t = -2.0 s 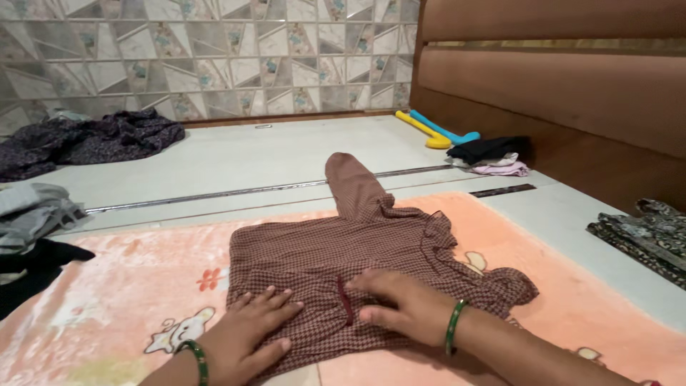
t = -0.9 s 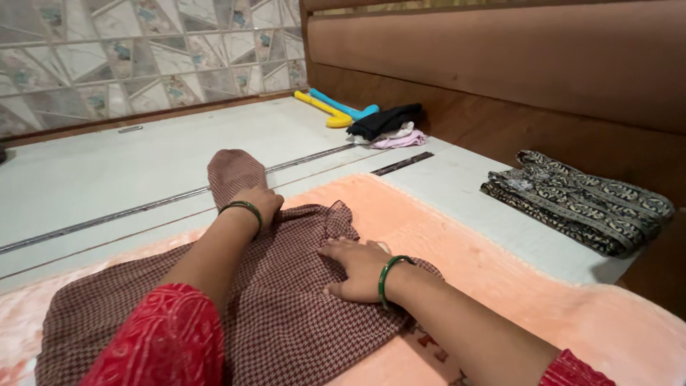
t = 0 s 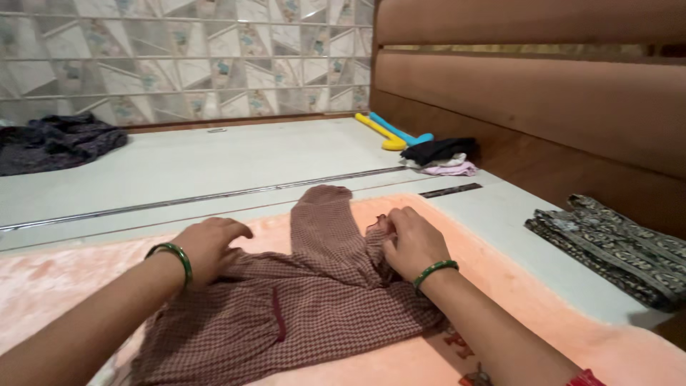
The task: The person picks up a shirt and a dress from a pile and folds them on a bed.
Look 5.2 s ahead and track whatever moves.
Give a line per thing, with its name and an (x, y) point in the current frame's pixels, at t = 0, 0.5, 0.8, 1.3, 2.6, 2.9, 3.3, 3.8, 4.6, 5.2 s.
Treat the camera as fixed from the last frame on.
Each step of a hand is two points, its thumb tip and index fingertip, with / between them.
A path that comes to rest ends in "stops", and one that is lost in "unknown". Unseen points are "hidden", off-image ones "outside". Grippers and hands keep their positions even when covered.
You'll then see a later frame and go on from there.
maroon checked shirt: (300, 295) (302, 300) (292, 292) (305, 310) (333, 300) (333, 306) (309, 305) (314, 323) (273, 317) (278, 314)
left hand: (238, 254)/(249, 236) (208, 266)/(214, 247) (181, 268)/(177, 256) (161, 347)/(187, 327) (342, 246)/(370, 225) (345, 239)/(352, 231) (293, 237)/(292, 226) outside (158, 285)/(165, 291) (155, 295)/(170, 284)
right hand: (383, 240)/(388, 230) (369, 255)/(360, 246) (382, 226)/(381, 224) (391, 298)/(378, 286) (401, 283)/(397, 268) (403, 286)/(399, 273) (399, 284)/(397, 266) (386, 269)/(380, 259) (372, 251)/(369, 240) (308, 324)/(295, 280)

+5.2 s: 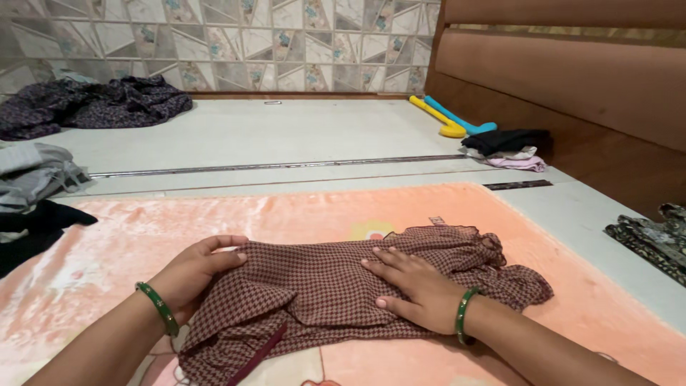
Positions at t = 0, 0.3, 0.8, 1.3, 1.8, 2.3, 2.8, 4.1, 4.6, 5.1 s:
maroon checked shirt: (348, 289) (350, 293) (343, 291) (372, 284) (376, 292) (376, 293) (374, 284) (375, 283) (416, 280) (436, 288)
left hand: (240, 256)/(249, 247) (228, 290)/(226, 268) (139, 279)/(140, 281) (272, 237)/(275, 232) (301, 302)/(283, 261) (311, 297)/(278, 251) (327, 307)/(324, 267) (268, 284)/(246, 278) (398, 212)/(380, 178) (458, 243)/(457, 230)
right hand: (379, 304)/(365, 259) (383, 306)/(369, 263) (386, 306)/(369, 258) (383, 298)/(372, 259) (383, 302)/(371, 264) (384, 304)/(372, 266) (385, 311)/(373, 267) (386, 315)/(372, 272) (451, 226)/(447, 216) (449, 233)/(447, 242)

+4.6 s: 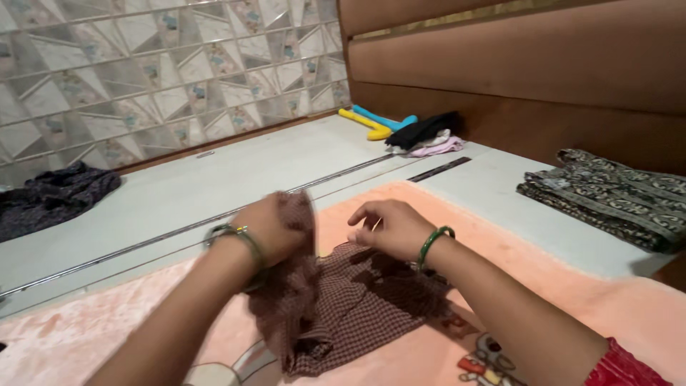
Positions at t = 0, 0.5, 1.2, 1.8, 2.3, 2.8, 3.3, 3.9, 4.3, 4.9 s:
maroon checked shirt: (338, 298) (370, 297) (375, 293) (374, 294) (376, 294) (373, 291) (373, 288) (372, 291) (439, 215) (617, 193)
left hand: (300, 238)/(281, 208) (368, 249)/(373, 235) (368, 268)/(363, 242) (404, 280)/(379, 242) (409, 301)/(383, 242) (415, 310)/(383, 245) (412, 312)/(375, 241) (406, 284)/(367, 222) (437, 237)/(401, 198) (614, 306)/(570, 241)
right hand: (351, 237)/(354, 226) (362, 241)/(373, 248) (412, 251)/(415, 236) (398, 260)/(415, 252) (410, 240)/(415, 232) (386, 246)/(420, 246) (385, 257)/(411, 250) (387, 243)/(394, 246) (450, 172)/(440, 180) (659, 198)/outside

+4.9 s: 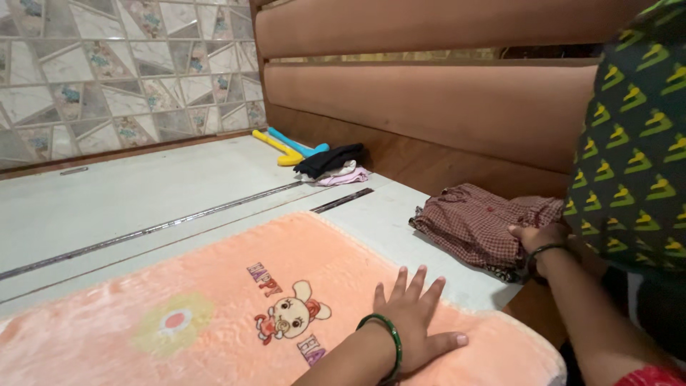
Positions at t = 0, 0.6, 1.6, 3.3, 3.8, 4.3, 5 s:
maroon checked shirt: (482, 225) (404, 241) stops
left hand: (467, 343)/(437, 277) (317, 381)/(304, 307) unknown
right hand: (510, 230)/(563, 229) (408, 275)/(414, 235) outside outside unknown

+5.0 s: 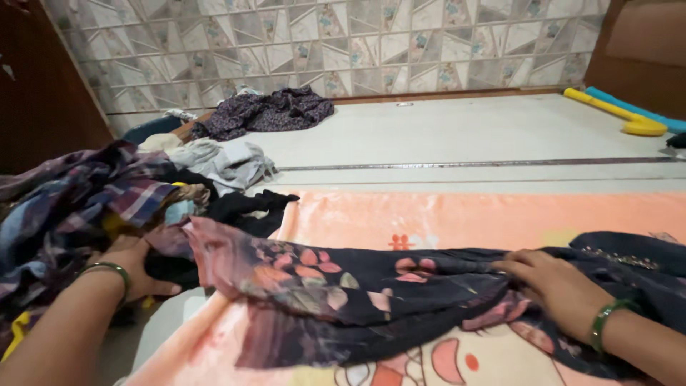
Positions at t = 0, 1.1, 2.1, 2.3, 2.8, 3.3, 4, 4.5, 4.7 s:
navy floral dress: (429, 295) (447, 284) (543, 305) (542, 309) (501, 300) (483, 312) (515, 292) (489, 285) (492, 290)
left hand: (177, 294)/(155, 235) (260, 233)/(258, 217) (424, 297)/(430, 279) (342, 257)/(342, 248) (265, 270)/(266, 252) (340, 300)/(352, 289) (300, 279)/(310, 256) (222, 262)/(227, 239) (263, 269)/(273, 247)
right hand: (520, 293)/(491, 262) (536, 293)/(506, 255) (659, 307)/(622, 246) outside/(684, 275) outside (600, 287)/(613, 278) outside outside outside/(682, 199)

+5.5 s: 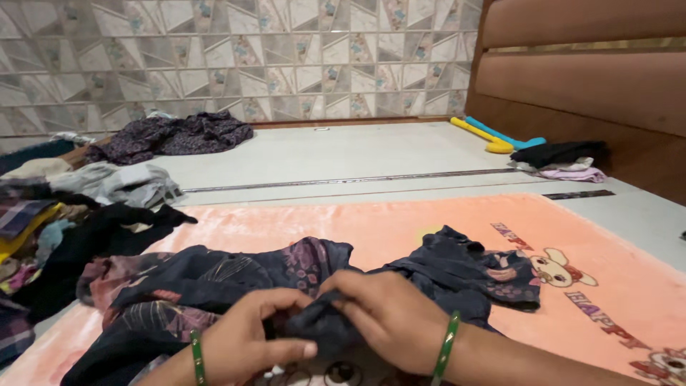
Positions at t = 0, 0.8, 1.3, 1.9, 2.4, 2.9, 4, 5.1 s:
navy floral dress: (305, 295) (338, 286) (334, 267) (351, 283) (361, 262) (426, 232) (392, 303) (309, 302)
left hand: (312, 354)/(316, 326) (282, 314)/(283, 286) (123, 271)/(128, 245) (190, 308)/(199, 285) (162, 215)/(168, 201) (218, 281)/(224, 245) (194, 382)/(203, 364) (45, 307)/(60, 290)
right hand: (339, 305)/(325, 294) (448, 199)/(442, 188) (519, 187)/(505, 170) (484, 273)/(468, 250) (582, 202)/(562, 184) outside (620, 372)/(581, 335) outside

